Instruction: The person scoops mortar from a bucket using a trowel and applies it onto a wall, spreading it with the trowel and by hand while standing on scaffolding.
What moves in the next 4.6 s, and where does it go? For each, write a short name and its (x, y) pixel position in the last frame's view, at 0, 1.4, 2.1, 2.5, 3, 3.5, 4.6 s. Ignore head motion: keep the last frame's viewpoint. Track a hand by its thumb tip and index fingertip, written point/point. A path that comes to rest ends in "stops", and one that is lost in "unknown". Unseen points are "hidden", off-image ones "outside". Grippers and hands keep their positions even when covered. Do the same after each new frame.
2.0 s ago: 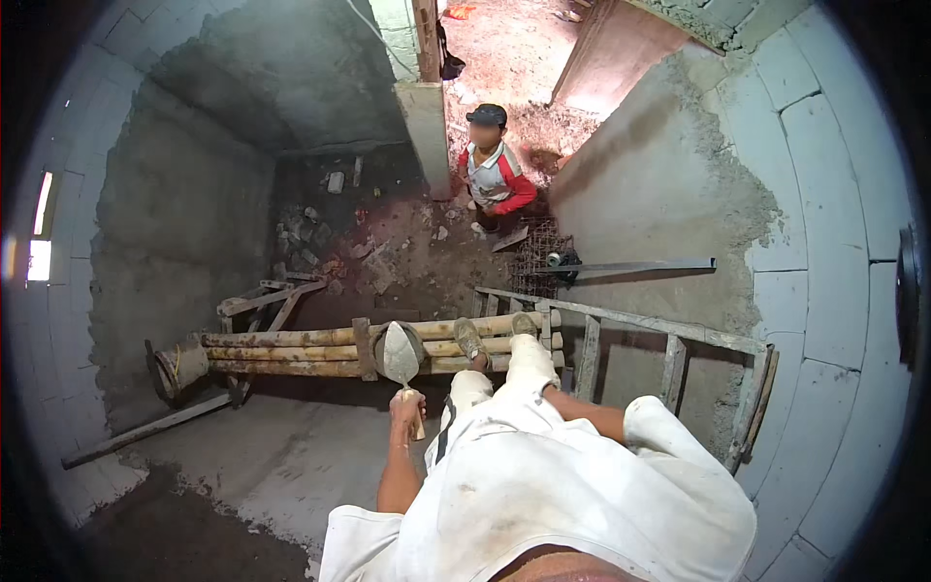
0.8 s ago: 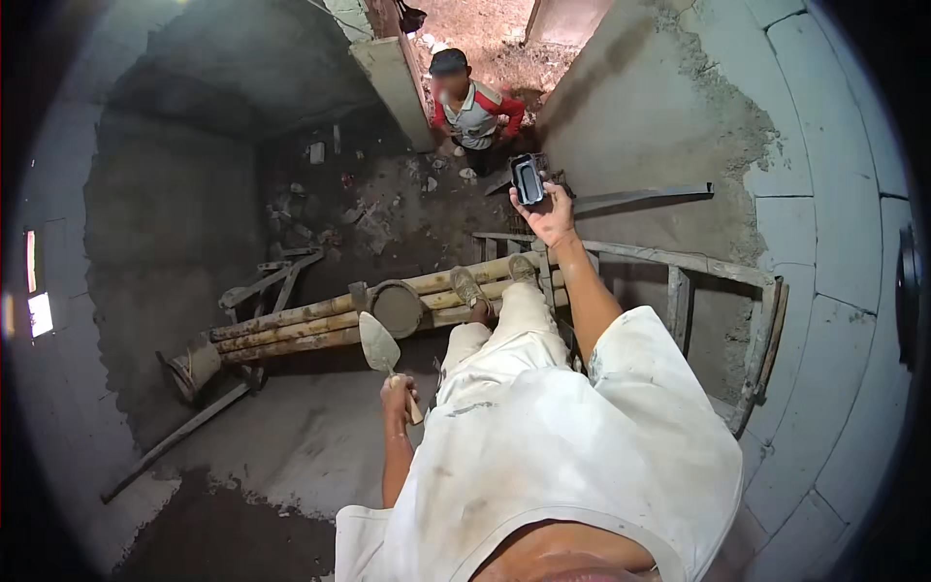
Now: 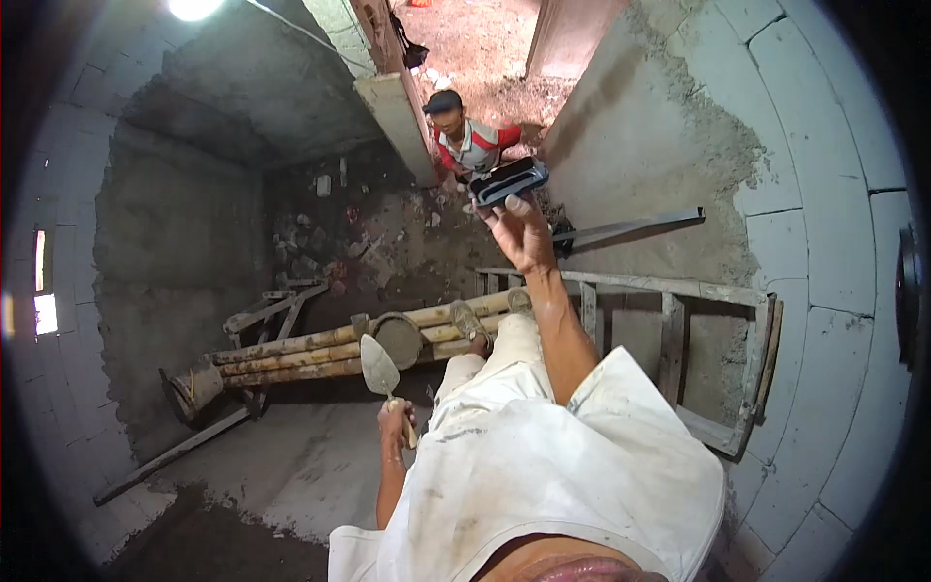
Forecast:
pointed steel trowel with wooden handle: (384, 380) (390, 358) (390, 380) (374, 373) (389, 387) (380, 355) (393, 373)
dark mobile phone: (509, 182) (573, 364) (554, 321) (544, 289) (531, 251) (596, 372) (584, 369)
left hand: (405, 398)/(403, 399) (414, 378)/(411, 378) (416, 396)/(414, 396) (401, 391)/(399, 389) (412, 397)/(411, 398) (403, 374)/(400, 375) (417, 391)/(414, 392)
right hand: (514, 199)/(514, 170) (578, 370)/(563, 346) (564, 327)/(550, 301) outside (538, 265)/(533, 231) (572, 360)/(568, 348) (567, 375)/(552, 364)

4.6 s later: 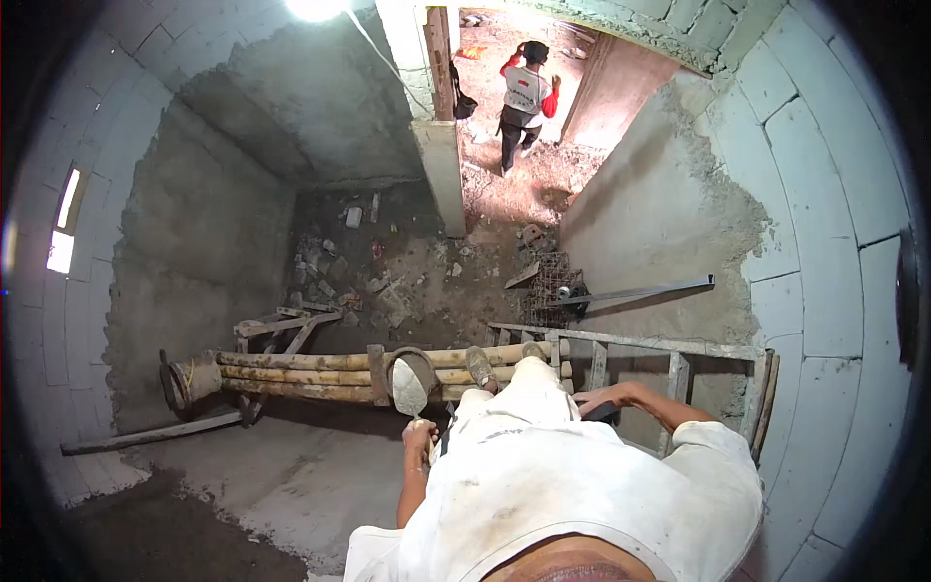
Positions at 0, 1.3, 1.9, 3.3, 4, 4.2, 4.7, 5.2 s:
pointed steel trowel with wooden handle: (412, 400) (412, 406) (412, 414) (529, 354) (566, 347) (605, 358) (551, 342) (508, 338)
left hand: (432, 421)/(429, 422) (432, 427)/(430, 427) (432, 430)/(433, 436) (514, 400)/(521, 389) (546, 389)/(545, 373) (569, 411)/(570, 386) (544, 387)/(539, 373) (508, 379)/(499, 369)
right hand: (584, 415)/(569, 407) (576, 407)/(562, 395) (578, 412)/(573, 401) (568, 408)/(559, 391) (581, 393)/(571, 389) (572, 404)/(560, 394) (559, 402)/(549, 384) (546, 396)/(539, 378)

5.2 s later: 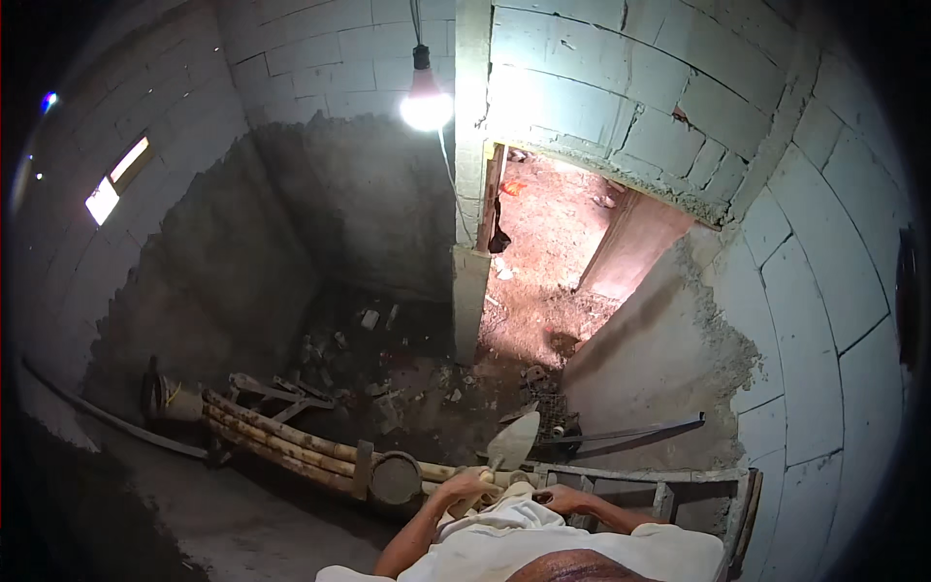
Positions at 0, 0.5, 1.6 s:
pointed steel trowel with wooden handle: (505, 453) (397, 491) outside
left hand: (499, 488)/(491, 479) (412, 508)/(409, 510) (442, 573)/(445, 577)
right hand: (532, 508)/(527, 493) (540, 506)/(529, 484) (533, 487)/(511, 480)

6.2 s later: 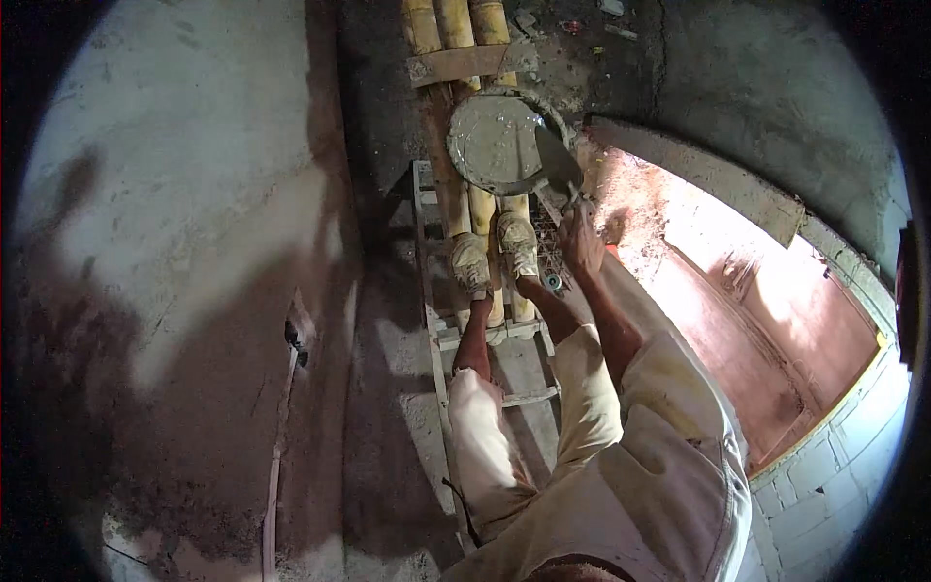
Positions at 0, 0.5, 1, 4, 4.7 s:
pointed steel trowel with wooden handle: (563, 172) (506, 169) (527, 184) (557, 278) hidden
right hand: (561, 220)/(576, 203) (502, 192)/(512, 176) (532, 247)/(540, 224) (599, 374)/(533, 343) unknown

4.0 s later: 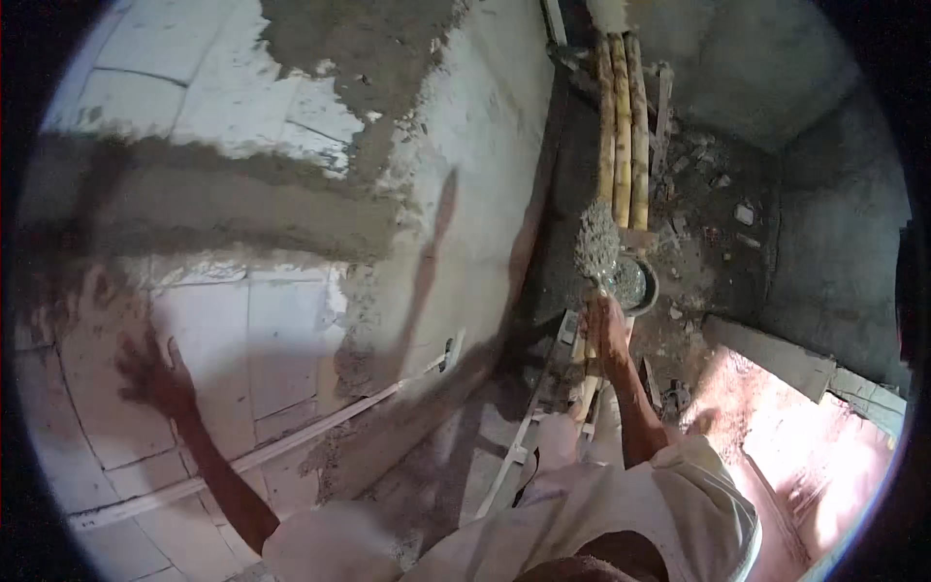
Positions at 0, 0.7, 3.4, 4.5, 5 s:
pointed steel trowel with wooden handle: (598, 259) (240, 162) (263, 143) (625, 304) (623, 295)
left hand: (158, 341)/(133, 327) (168, 330)/(132, 322) (182, 324)/(147, 316) unknown
right hand: (606, 291)/(591, 289) (237, 213)/(255, 192) (270, 180)/(291, 156) (643, 315)/(652, 306) (631, 318)/(639, 321)

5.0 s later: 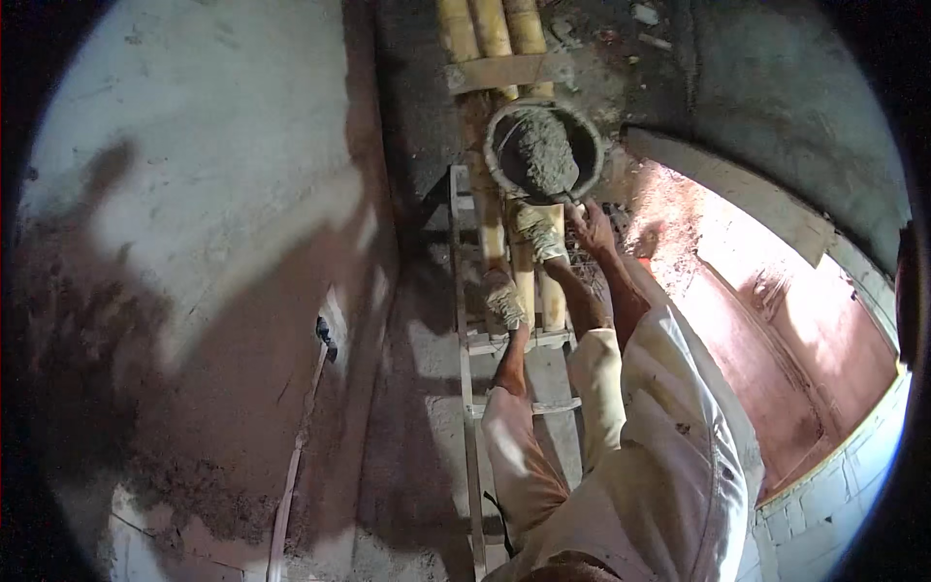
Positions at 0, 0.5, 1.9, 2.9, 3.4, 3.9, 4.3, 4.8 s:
pointed steel trowel with wooden handle: (553, 167) (665, 326) (621, 225) (581, 199) hidden hidden hidden hidden
right hand: (578, 205)/(589, 202) (643, 384)/(596, 376) (633, 274)/(641, 249) (599, 254)/(601, 245) unknown

